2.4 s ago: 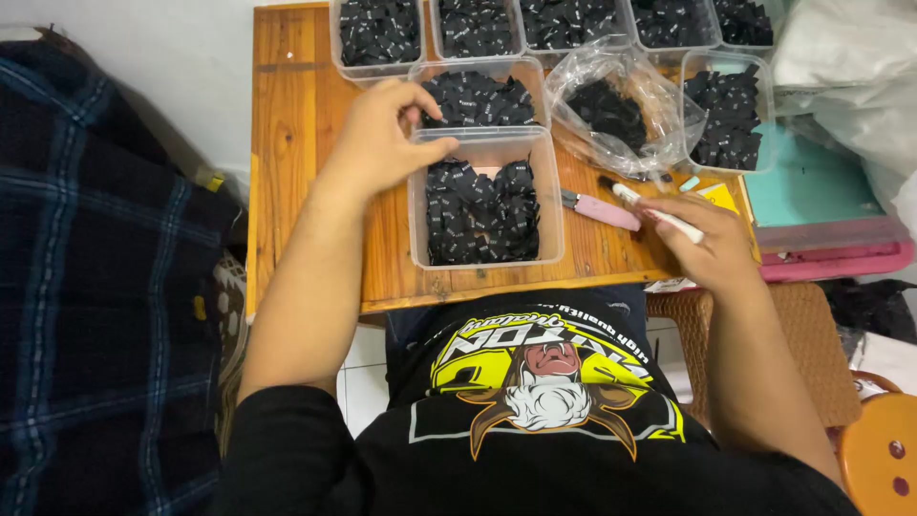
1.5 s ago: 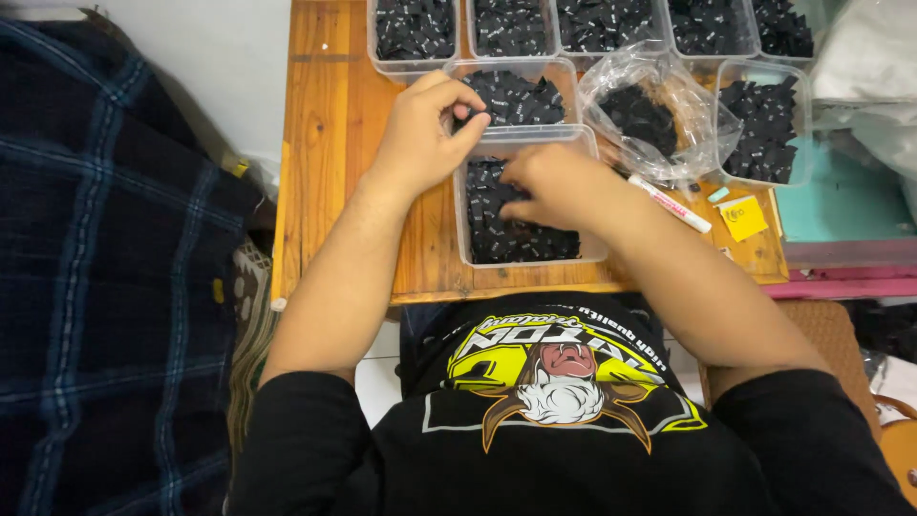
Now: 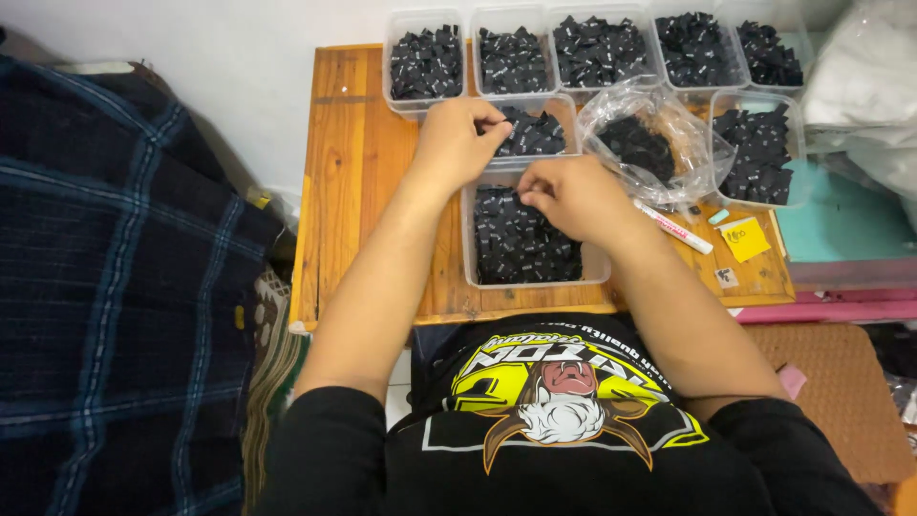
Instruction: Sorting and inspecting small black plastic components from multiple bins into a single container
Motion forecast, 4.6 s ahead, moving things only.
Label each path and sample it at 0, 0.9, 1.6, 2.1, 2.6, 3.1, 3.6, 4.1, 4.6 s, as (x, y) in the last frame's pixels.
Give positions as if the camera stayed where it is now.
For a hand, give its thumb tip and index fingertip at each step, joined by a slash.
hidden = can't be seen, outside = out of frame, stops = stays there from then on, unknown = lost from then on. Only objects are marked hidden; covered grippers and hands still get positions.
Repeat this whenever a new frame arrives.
small black tag with white print: hidden hidden (523, 180) (525, 171) (522, 168) (521, 162) (527, 156) (486, 118) hidden
left hand: (507, 126)/(509, 118) (516, 135)/(525, 130) (518, 186)/(527, 172) (513, 175)/(529, 156) (508, 167)/(526, 145) (512, 162)/(526, 146) (516, 159)/(527, 143) (491, 130)/(498, 112) (508, 151)/(518, 148)
right hand: (525, 200)/(522, 190) (530, 237)/(523, 229) (527, 190)/(531, 169) (530, 185)/(534, 166) (533, 188)/(534, 159) (523, 186)/(530, 179) (517, 185)/(532, 178) (511, 238)/(514, 200) (520, 188)/(515, 183)

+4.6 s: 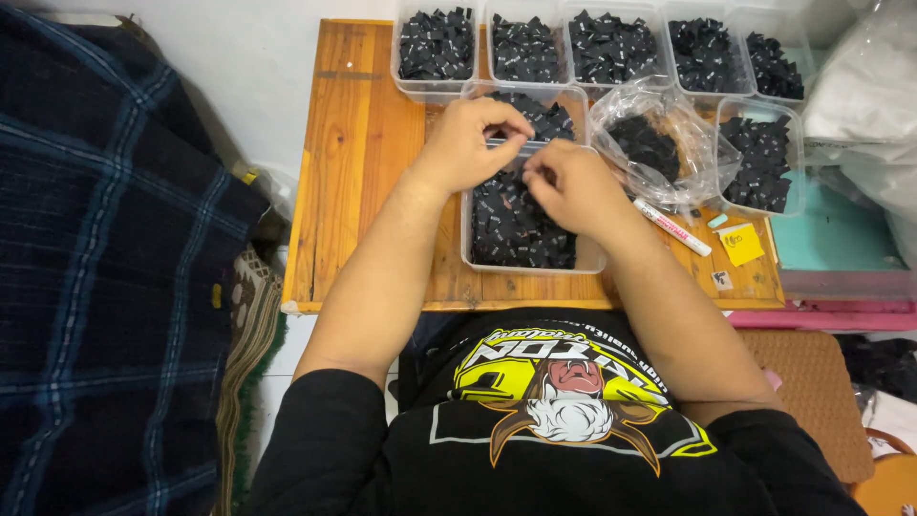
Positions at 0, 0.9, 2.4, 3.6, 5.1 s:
small black tag with white print: (530, 172) (536, 149) hidden hidden hidden
left hand: (524, 138)/(534, 135) (528, 155)/(535, 138) (517, 125)/(520, 116) (534, 171)/(540, 141) (528, 152)/(530, 143)
right hand: (530, 178)/(525, 173) (539, 163)/(543, 151) (548, 164)/(538, 158) (537, 170)/(545, 140) (540, 175)/(540, 156)

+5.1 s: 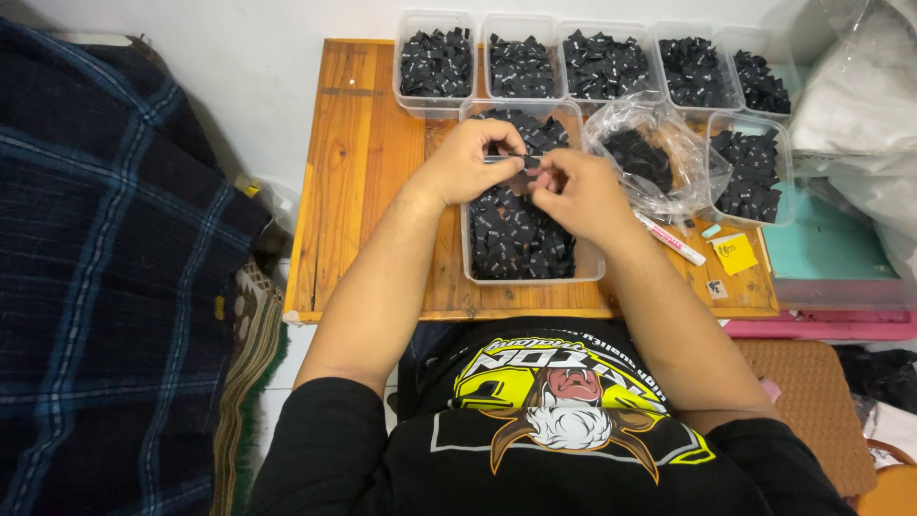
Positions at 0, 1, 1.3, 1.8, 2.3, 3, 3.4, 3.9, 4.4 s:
left hand: (526, 164)/(528, 155) (526, 148)/(530, 150) (531, 175)/(534, 159) (526, 167)/(534, 143) (513, 144)/(508, 135) (533, 174)/(528, 168) (529, 158)/(526, 157) (519, 141)/(518, 137) (538, 177)/(530, 170)
right hand: (538, 187)/(538, 168) (535, 182)/(533, 149) (542, 174)/(559, 140) (543, 176)/(546, 139) (541, 178)/(547, 131) (538, 172)/(547, 126) (543, 171)/(546, 151) (540, 172)/(544, 142) (548, 164)/(553, 131)

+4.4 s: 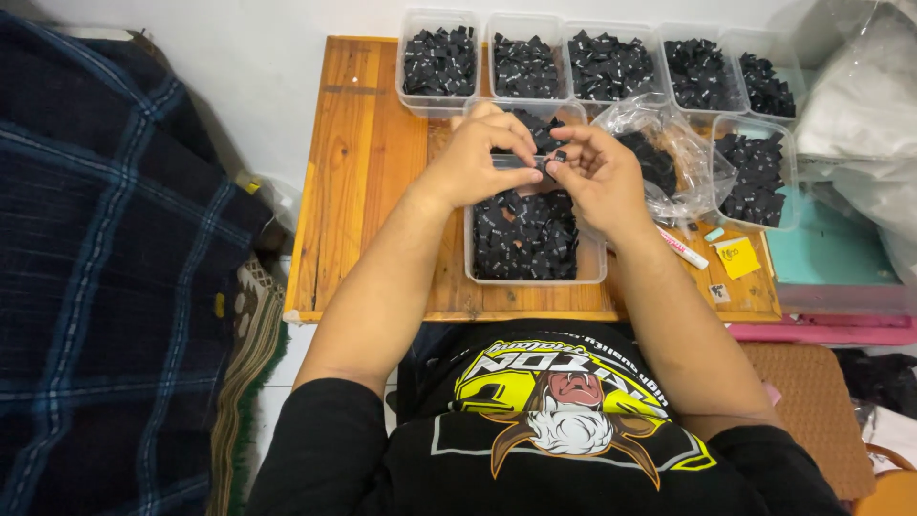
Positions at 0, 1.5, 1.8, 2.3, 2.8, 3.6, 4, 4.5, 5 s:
left hand: (542, 178)/(534, 171) (537, 176)/(538, 163) (539, 178)/(536, 166) (525, 149)/(527, 140) (513, 136)/(515, 131) (525, 133)/(528, 134) (530, 142)/(534, 146) (527, 175)/(531, 160) (522, 155)/(522, 151)
right hand: (552, 165)/(557, 132) (539, 180)/(557, 131) (536, 185)/(555, 129) (551, 161)/(570, 123) (640, 129)/(658, 109) (547, 208)/(537, 188) (525, 239)/(522, 244) (537, 178)/(531, 172) (532, 176)/(535, 173)

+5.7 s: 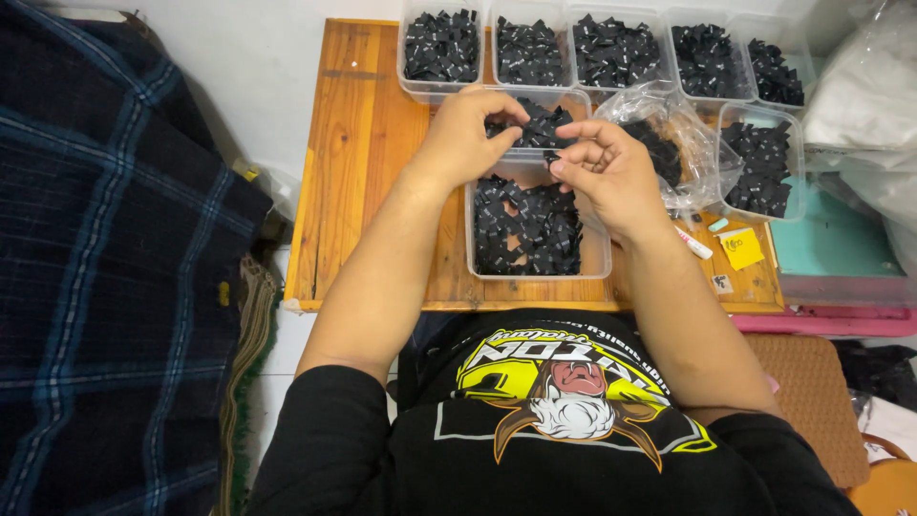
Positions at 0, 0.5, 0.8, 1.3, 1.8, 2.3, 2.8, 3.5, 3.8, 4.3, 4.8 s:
small black tag with white print: hidden hidden hidden hidden (531, 158) (537, 156) (541, 152) (549, 151) (546, 149) (545, 149) hidden
left hand: (518, 130)/(527, 124) (547, 155)/(546, 151) (515, 113)/(518, 108) (520, 133)/(527, 130) (525, 146)/(539, 146) (531, 150)/(537, 141) (532, 150)/(539, 137) (547, 157)/(549, 141) (541, 148)/(545, 138) (539, 150)/(544, 142) (517, 123)/(529, 121)
right hand: (551, 166)/(560, 135) (547, 168)/(560, 133) (528, 199)/(536, 178) (515, 244)/(511, 209) (532, 174)/(538, 149) (543, 163)/(554, 122) (546, 160)/(561, 129) (556, 148)/(573, 135) (557, 145)/(567, 130) (553, 142)/(557, 138) (658, 111)/(655, 133)

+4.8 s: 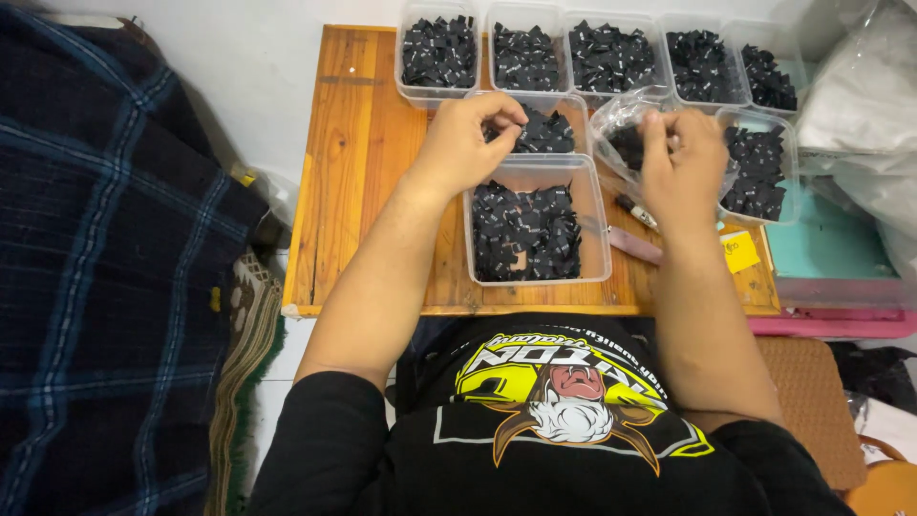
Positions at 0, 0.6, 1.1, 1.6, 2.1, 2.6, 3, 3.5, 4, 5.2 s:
small black tag with white print: hidden hidden hidden (545, 165) (538, 144) hidden hidden hidden hidden hidden
left hand: (514, 128)/(526, 126) (514, 126)/(524, 119) (531, 147)/(543, 149) (545, 177)/(551, 154) (528, 164)/(538, 134) (519, 128)/(519, 107) (542, 176)/(546, 146) (536, 193)/(547, 161) (538, 199)/(545, 165) (528, 140)/(539, 138)
right hand: (654, 115)/(651, 138) (577, 171)/(569, 152) (548, 211)/(550, 218) (551, 175)/(561, 132) (547, 181)/(556, 139) (546, 185)/(546, 153) (554, 178)/(557, 149) (550, 176)/(555, 150) (549, 178)/(559, 141) (530, 208)/(528, 207)

